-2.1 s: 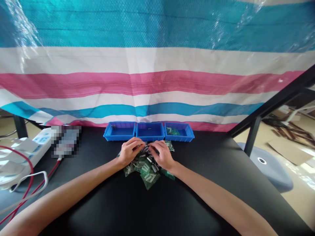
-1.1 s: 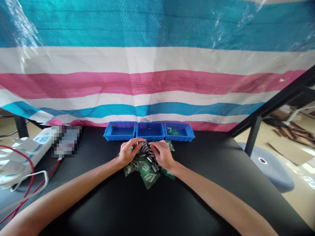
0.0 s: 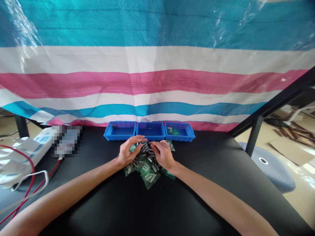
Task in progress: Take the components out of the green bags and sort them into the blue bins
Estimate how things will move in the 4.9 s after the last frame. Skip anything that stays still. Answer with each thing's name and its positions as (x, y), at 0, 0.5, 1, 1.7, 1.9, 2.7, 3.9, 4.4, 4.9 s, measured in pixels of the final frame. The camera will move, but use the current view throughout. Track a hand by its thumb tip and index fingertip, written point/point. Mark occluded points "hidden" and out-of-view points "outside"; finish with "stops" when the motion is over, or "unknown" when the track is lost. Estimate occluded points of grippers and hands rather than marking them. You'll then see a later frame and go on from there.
right hand: (152, 145)/(148, 144) (152, 145)/(148, 144) (151, 146)/(148, 145) (150, 147)/(147, 146) (150, 147)/(147, 146) (151, 147)/(147, 146) (151, 147)/(147, 146) (152, 147)/(147, 146) (150, 150)/(146, 150)

